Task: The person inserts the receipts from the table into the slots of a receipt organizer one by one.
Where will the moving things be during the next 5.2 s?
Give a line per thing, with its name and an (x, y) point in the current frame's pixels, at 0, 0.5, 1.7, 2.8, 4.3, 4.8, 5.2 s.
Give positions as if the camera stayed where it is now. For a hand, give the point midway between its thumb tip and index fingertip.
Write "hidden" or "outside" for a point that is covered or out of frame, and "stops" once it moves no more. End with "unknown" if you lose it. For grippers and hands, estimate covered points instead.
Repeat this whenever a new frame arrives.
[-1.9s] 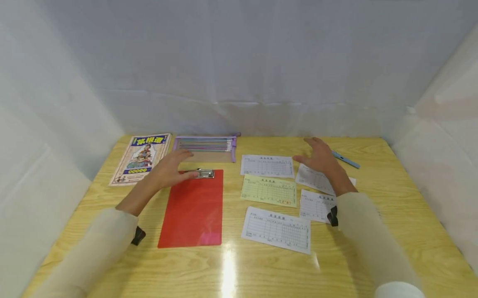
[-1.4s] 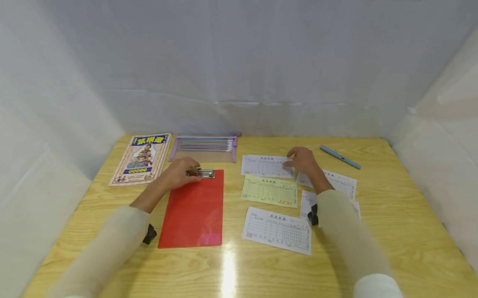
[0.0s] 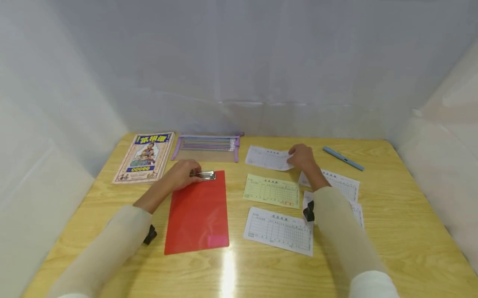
red clipboard: (198, 210) (201, 215) (203, 218) stops
white paper receipt: (270, 158) (274, 156) (230, 173) (205, 198) (204, 192) (201, 191) (205, 188)
right hand: (282, 157) (282, 150) (239, 162) (220, 190) (216, 184) (219, 184) (229, 175)

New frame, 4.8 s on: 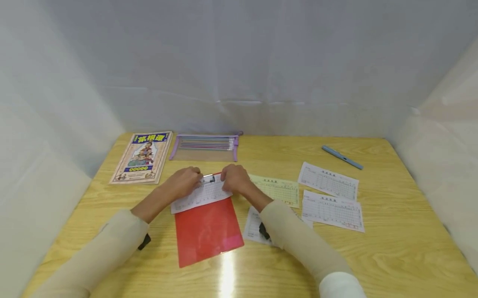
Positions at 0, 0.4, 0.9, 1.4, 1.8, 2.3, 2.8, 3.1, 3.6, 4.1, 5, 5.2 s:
yellow paper receipt: (276, 190) (276, 190) (276, 190) (276, 190) (272, 189) (271, 188) (270, 184) (268, 179) (246, 180) (219, 197) (204, 199) (204, 199)
right hand: (218, 184) (228, 174) (262, 168) (281, 185) (280, 191) (279, 188) (277, 181) (274, 175) (254, 174) (229, 186) (216, 191) (216, 190)

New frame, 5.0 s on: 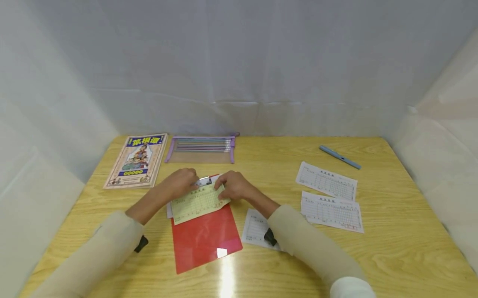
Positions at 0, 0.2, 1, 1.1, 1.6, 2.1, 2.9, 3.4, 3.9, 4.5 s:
right hand: (213, 193) (213, 193) (212, 188) (212, 188) (214, 189) (227, 183) (298, 171) (332, 181) (335, 186) (333, 187)

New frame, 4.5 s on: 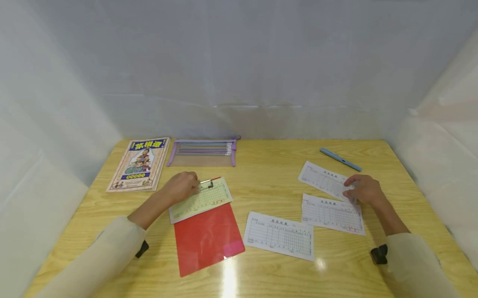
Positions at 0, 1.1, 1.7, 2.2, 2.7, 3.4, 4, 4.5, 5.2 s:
white paper receipt: (327, 181) (300, 162) (241, 184) (214, 208) (204, 207) (203, 206) (202, 205) (201, 201) (201, 201)
right hand: (335, 189) (307, 163) (253, 179) (228, 198) (220, 197) (220, 195) (219, 193) (217, 190) (218, 188)

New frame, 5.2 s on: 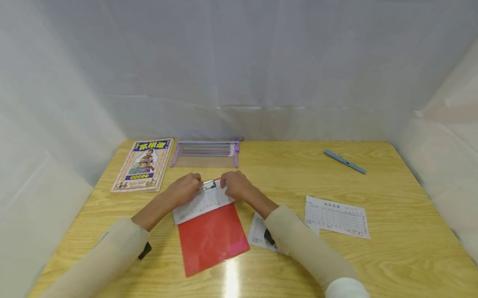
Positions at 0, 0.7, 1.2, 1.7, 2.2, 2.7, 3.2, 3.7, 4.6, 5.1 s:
white paper receipt: (257, 231) (257, 231) (257, 231) (284, 236) (285, 237) (286, 237) (287, 238) (286, 241) (279, 200) (240, 188)
right hand: (221, 189) (253, 185) (290, 217) (297, 240) (299, 241) (301, 242) (300, 245) (300, 242) (286, 196) (253, 181)

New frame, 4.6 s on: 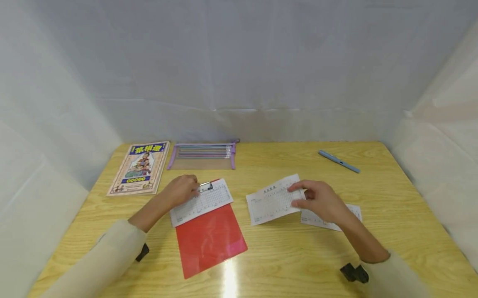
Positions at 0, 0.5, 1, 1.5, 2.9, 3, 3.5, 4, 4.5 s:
white paper receipt: (276, 199) (237, 189) (219, 201) (206, 208) (201, 203) stops
right hand: (282, 196) (249, 182) (232, 190) (220, 196) (216, 194) (216, 194) (217, 194) (237, 189) (284, 187)

